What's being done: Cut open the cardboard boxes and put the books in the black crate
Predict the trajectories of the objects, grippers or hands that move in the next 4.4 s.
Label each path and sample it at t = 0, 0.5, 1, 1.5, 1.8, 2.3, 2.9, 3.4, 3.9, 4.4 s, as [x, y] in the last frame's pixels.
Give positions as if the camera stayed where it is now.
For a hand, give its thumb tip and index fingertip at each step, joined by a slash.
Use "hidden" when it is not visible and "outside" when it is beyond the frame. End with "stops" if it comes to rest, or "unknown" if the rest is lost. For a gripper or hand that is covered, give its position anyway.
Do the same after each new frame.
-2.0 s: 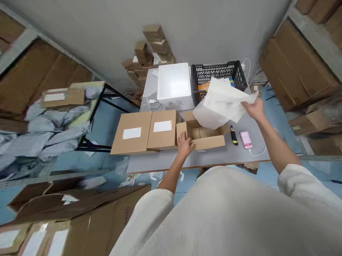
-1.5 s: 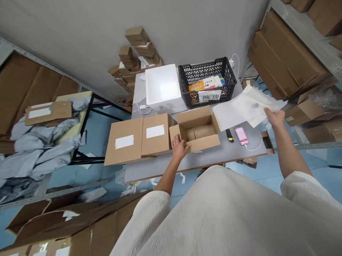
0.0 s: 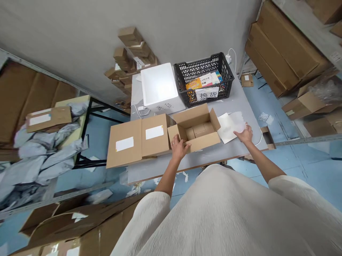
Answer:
open cardboard box: [196, 129] [196, 129] [195, 129] [188, 115] [185, 113] stops
white wrapping sheet: [234, 123] [232, 125] [232, 125] [232, 125] [232, 125] [223, 124] [221, 126] [216, 125] [215, 132] [209, 133]
left hand: [189, 144]/[186, 143] [188, 143]/[176, 135] [192, 148]/[182, 134] [181, 135]/[174, 121] [178, 130]/[172, 118] [197, 135]/[202, 127] [225, 142]/[225, 135] [213, 136]/[212, 133] [210, 141]/[208, 137] [199, 139]/[203, 137]
right hand: [233, 131]/[244, 123] [214, 129]/[214, 119] [211, 130]/[211, 128] [203, 116]/[203, 117] [199, 111]/[199, 114] [224, 120]/[224, 120] [228, 138]/[227, 134] [217, 137]/[213, 132] [219, 142]/[214, 143] [224, 137]/[222, 133]

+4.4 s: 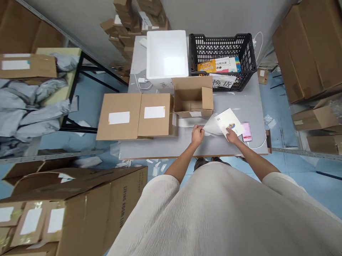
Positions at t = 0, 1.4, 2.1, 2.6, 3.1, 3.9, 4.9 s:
white wrapping sheet: [213, 126] [192, 102] [188, 100] stops
cream book with blue and yellow cover art: [230, 124] [224, 129] [224, 129] [228, 127] [228, 125] [227, 127] [214, 132]
left hand: [201, 130]/[205, 129] [188, 108]/[192, 102] [198, 110]/[204, 106] [218, 134]/[223, 131] [223, 138]/[226, 131] [215, 130]/[214, 122] [211, 142]/[213, 141]
right hand: [227, 133]/[225, 128] [195, 101]/[195, 101] [221, 101]/[219, 98] [234, 129]/[234, 125] [236, 128]/[236, 121] [232, 128]/[229, 128] [227, 133]/[224, 130]

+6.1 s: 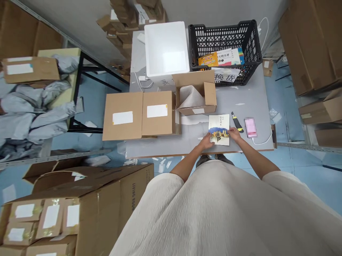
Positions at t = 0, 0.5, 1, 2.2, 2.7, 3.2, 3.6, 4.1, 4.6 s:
cream book with blue and yellow cover art: [219, 129] [209, 130] [206, 131] [210, 130] [204, 133] [205, 133] [214, 136] [233, 130] [237, 88]
left hand: [215, 144]/[213, 135] [202, 129]/[205, 127] [200, 137]/[198, 130] [207, 129]/[210, 129] [200, 137]/[196, 134] unknown
right hand: [226, 130]/[229, 131] [214, 128]/[215, 132] [217, 136]/[216, 134] [212, 134]/[214, 134] [214, 138]/[214, 136] [216, 138]/[216, 136] [221, 140]/[223, 138] [244, 134]/[246, 132] [247, 106]/[248, 96]

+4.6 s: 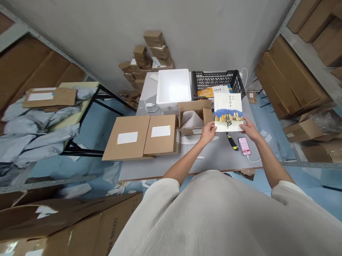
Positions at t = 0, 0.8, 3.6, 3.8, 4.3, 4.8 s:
open cardboard box: [195, 119] [195, 119] [199, 120] [200, 121] [212, 119] [249, 122]
white wrapping sheet: [191, 120] [191, 120] [191, 120] [196, 118] [209, 116] [251, 119]
cream book with blue and yellow cover art: [228, 112] [222, 98] [220, 92] stops
left hand: [217, 127]/[216, 123] [217, 106]/[216, 104] [186, 128]/[184, 125] [186, 131]/[186, 128] [192, 129]/[190, 121] [227, 129]/[229, 123]
right hand: [238, 126]/[238, 118] [230, 102]/[233, 101] [210, 124]/[214, 123] [212, 127]/[215, 124] [225, 130]/[229, 125] [261, 138]/[265, 134]

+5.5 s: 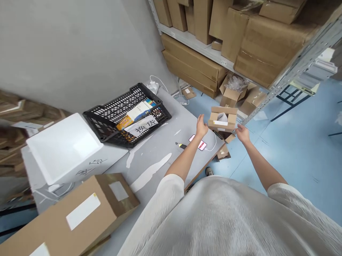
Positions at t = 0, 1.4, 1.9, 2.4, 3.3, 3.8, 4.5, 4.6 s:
small sealed cardboard box with white labels: [91, 212] [91, 212] [95, 210] [103, 202] [148, 165] stops
left hand: [205, 125]/[203, 113] [149, 172]/[145, 163] [105, 215]/[99, 205] [97, 227]/[83, 225] [148, 182]/[136, 177] [158, 185]/[149, 178] [150, 188]/[148, 186] [146, 189]/[143, 187]
right hand: [235, 129]/[235, 125] [172, 153]/[171, 151] [133, 186]/[132, 184] [117, 202]/[114, 200] [158, 168]/[158, 162] [150, 158]/[151, 157] [150, 154]/[155, 148] [152, 152]/[157, 146]

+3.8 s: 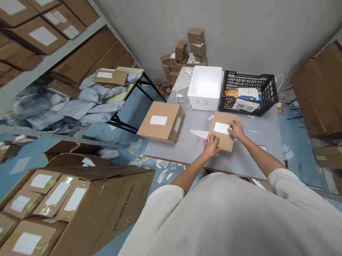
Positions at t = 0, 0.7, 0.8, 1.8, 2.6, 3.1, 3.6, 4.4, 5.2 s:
left hand: [220, 149]/[220, 140] [216, 145]/[215, 143] [214, 143]/[212, 140] [209, 133]/[204, 121] [206, 131]/[203, 129] [207, 132]/[206, 126] [207, 127]/[202, 122] [206, 135]/[203, 128] [208, 123]/[204, 116]
right hand: [229, 130]/[229, 129] [229, 127]/[235, 126] [232, 127]/[237, 126] [236, 133]/[243, 128] [237, 136]/[238, 138] [236, 136]/[237, 134] [237, 133]/[242, 128] [236, 139]/[240, 134] unknown

